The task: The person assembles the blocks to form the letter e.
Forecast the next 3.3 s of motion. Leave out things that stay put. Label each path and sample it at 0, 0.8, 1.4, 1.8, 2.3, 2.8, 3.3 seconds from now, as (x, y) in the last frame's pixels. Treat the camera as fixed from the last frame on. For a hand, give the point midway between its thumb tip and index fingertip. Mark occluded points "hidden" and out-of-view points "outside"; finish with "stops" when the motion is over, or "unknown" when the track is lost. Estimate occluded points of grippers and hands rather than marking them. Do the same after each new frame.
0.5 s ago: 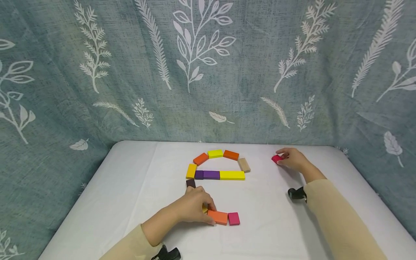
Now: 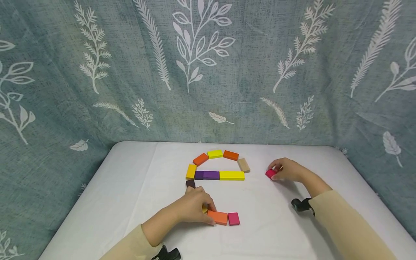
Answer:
small crimson square block: (270, 173) (257, 203) (249, 214) (246, 214) stops
right hand: (272, 173) (260, 201) (252, 212) (248, 214) (246, 215) stops

